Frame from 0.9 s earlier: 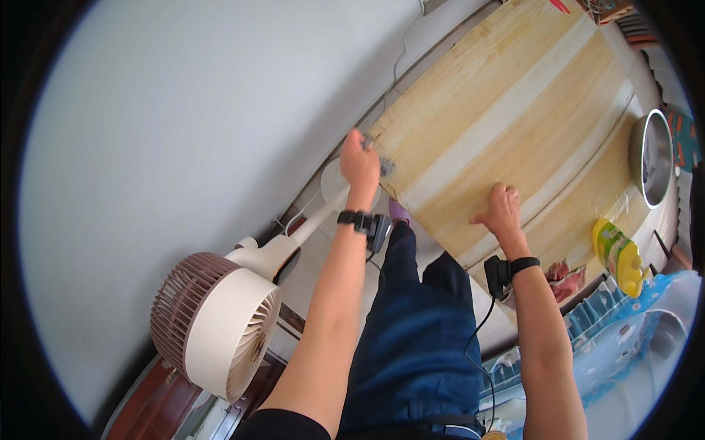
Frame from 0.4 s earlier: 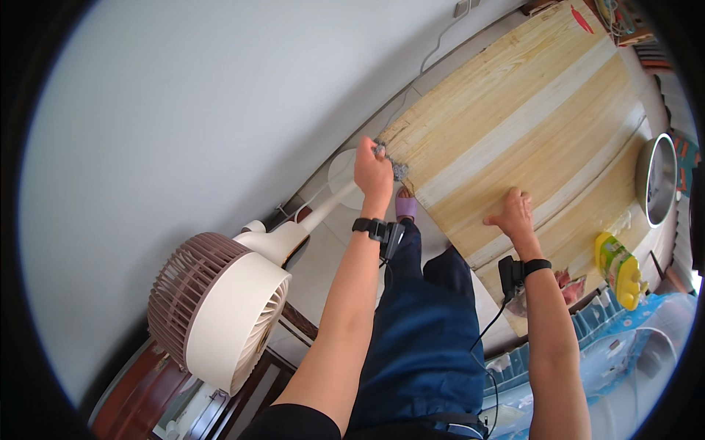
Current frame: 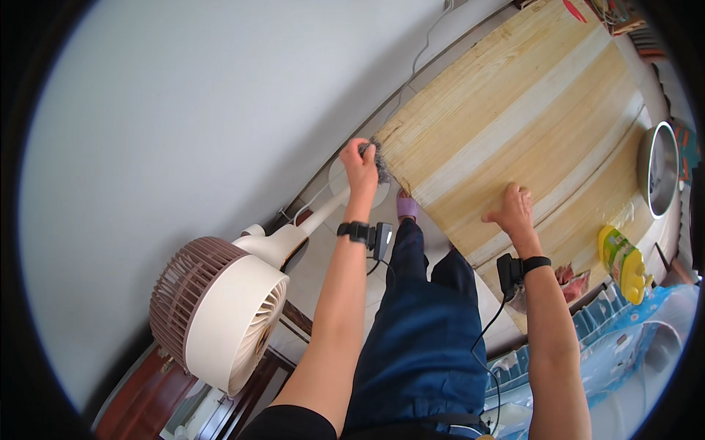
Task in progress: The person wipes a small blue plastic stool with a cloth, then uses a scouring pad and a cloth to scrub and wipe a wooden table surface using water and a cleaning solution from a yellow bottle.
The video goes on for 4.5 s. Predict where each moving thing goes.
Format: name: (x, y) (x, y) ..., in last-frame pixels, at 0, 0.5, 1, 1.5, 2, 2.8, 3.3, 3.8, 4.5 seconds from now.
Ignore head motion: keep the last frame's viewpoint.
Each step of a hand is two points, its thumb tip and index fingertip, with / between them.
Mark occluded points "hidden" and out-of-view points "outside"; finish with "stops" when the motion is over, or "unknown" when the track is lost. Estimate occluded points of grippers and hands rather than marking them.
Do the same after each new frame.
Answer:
gray steel wool scouring pad: (377, 158) (383, 148) (396, 156) (369, 156) (441, 177) (413, 172) (411, 176) (397, 166) (380, 149)
left hand: (370, 146)/(362, 143) (370, 136)/(363, 139) (379, 147)/(374, 152) (348, 152)/(348, 157) (426, 172)/(433, 172) (391, 183)/(416, 174) (395, 185)/(416, 182) (391, 184)/(416, 187) (393, 185)/(418, 188)
right hand: (488, 220)/(510, 194) (491, 220)/(512, 194) (489, 219)/(512, 195) (490, 219)/(512, 194) (446, 208)/(439, 182) (424, 181)/(420, 174) (419, 185)/(418, 178) (408, 174)/(406, 167) (389, 157)/(389, 152)

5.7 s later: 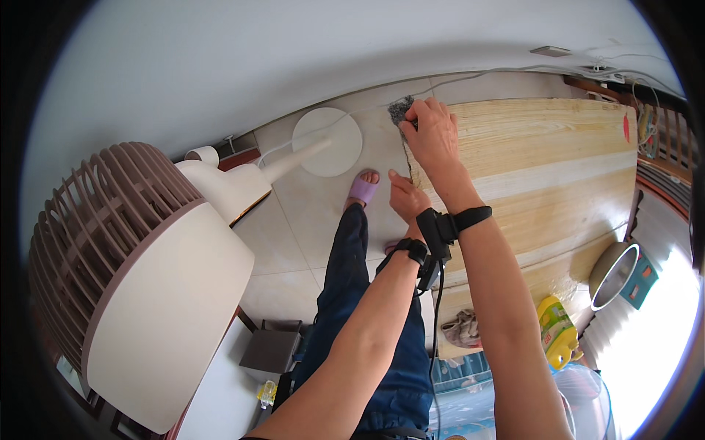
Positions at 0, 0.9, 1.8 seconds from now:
gray steel wool scouring pad: (402, 111) (394, 122) (490, 111)
right hand: (408, 124)/(412, 121) (399, 134)/(401, 128) (487, 119)/(492, 115)

